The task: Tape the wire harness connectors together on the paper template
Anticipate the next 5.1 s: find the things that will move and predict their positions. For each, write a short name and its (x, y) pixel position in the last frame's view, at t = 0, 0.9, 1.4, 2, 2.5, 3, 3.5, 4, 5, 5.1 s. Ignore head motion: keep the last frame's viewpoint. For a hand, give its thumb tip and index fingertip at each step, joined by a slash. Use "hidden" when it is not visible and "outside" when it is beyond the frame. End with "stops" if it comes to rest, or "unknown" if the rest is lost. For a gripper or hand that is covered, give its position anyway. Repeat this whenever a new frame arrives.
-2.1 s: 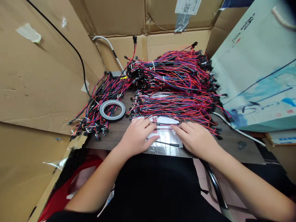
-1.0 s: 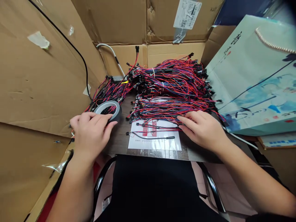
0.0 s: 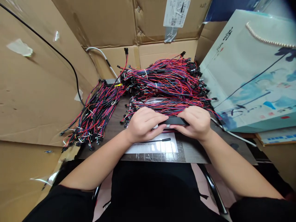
roll of black tape with grey sides: (173, 122) (170, 129) (170, 125) (155, 114) (151, 112) stops
left hand: (165, 127)/(168, 119) (163, 127)/(163, 130) (165, 130)/(172, 114) (162, 126)/(155, 126) (160, 122)/(160, 116) (159, 119)/(163, 118) stops
right hand: (170, 126)/(178, 120) (170, 128)/(174, 122) (176, 132)/(178, 124) (166, 124)/(168, 126) (164, 126)/(168, 130) (169, 124)/(168, 124) (174, 114)/(173, 109) (164, 122)/(169, 123) (166, 121)/(169, 123) (166, 121)/(169, 122)

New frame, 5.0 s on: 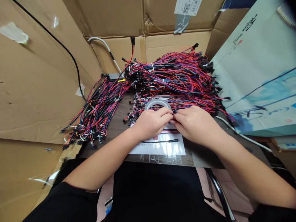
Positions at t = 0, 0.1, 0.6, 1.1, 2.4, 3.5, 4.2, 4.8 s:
roll of black tape with grey sides: (158, 110) (158, 110) (157, 111) (157, 113) (155, 110) (113, 96) (113, 110) (113, 110)
small piece of black tape: hidden hidden hidden hidden hidden (168, 130) (163, 127) (169, 122)
left hand: (170, 121)/(171, 118) (169, 120)/(171, 118) (170, 120)/(170, 118) (171, 120)/(171, 118) (170, 118)/(176, 100) (132, 105)/(135, 93) (155, 131)/(156, 127) (165, 127)/(165, 132)
right hand: (174, 121)/(178, 123) (175, 120)/(178, 122) (175, 120)/(179, 123) (177, 120)/(180, 123) (174, 119)/(179, 120) (172, 136)/(166, 136) (171, 146)/(156, 123) (174, 130)/(164, 114)

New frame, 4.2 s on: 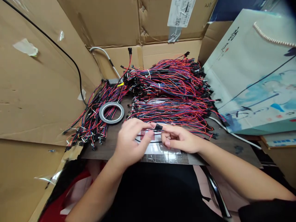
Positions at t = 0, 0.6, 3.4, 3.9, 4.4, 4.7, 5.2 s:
red and black wire harness with connectors: (157, 134) (164, 132) (148, 130) (154, 134) (158, 131) (158, 132) (168, 133)
small piece of black tape: (158, 128) (164, 122) hidden hidden hidden hidden hidden
left hand: (151, 131)/(152, 127) (160, 127)/(160, 132) unknown
right hand: (165, 144)/(152, 124) (169, 130)/(160, 116) (161, 134)/(151, 128) (162, 133)/(152, 126) (163, 131)/(153, 123) (163, 134)/(153, 126) (191, 138)/(181, 128)

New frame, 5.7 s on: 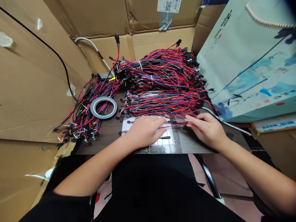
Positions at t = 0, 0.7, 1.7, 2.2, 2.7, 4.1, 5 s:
small piece of black tape: hidden hidden hidden (202, 119) hidden (185, 121) hidden
left hand: (164, 129)/(164, 123) (169, 128)/(166, 129) (171, 128)/(168, 127) (170, 126)/(166, 127) (166, 126)/(164, 127) (167, 133)/(167, 133) (169, 129)/(167, 128)
right hand: (190, 125)/(187, 115) (203, 124)/(201, 112) (189, 127)/(181, 114) (203, 123)/(200, 117) unknown

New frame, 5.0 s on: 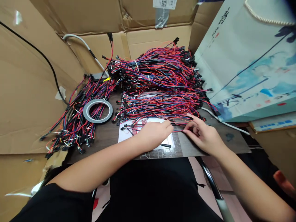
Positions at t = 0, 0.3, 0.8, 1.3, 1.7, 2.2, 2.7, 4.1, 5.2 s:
left hand: (169, 132)/(166, 131) (168, 130)/(167, 129) (167, 129)/(166, 126) (168, 127)/(166, 123) (170, 131)/(166, 130) (166, 131)/(165, 131) (168, 130)/(166, 131) (171, 129)/(170, 131) (172, 129)/(172, 130)
right hand: (187, 131)/(188, 114) (191, 134)/(193, 117) (183, 132)/(175, 117) (175, 132)/(170, 115) (172, 134)/(170, 116) (182, 132)/(172, 118) (198, 130)/(189, 122) (180, 130)/(181, 129) (179, 129)/(179, 127)

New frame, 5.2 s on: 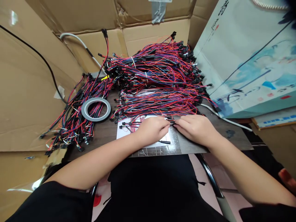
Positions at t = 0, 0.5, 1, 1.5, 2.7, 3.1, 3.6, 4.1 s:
right hand: (177, 126)/(177, 124) (177, 126)/(178, 125) (178, 127)/(175, 123) (179, 126)/(175, 117) (178, 127)/(175, 124) (177, 127)/(176, 126) (177, 126)/(175, 125) (175, 128)/(173, 122)

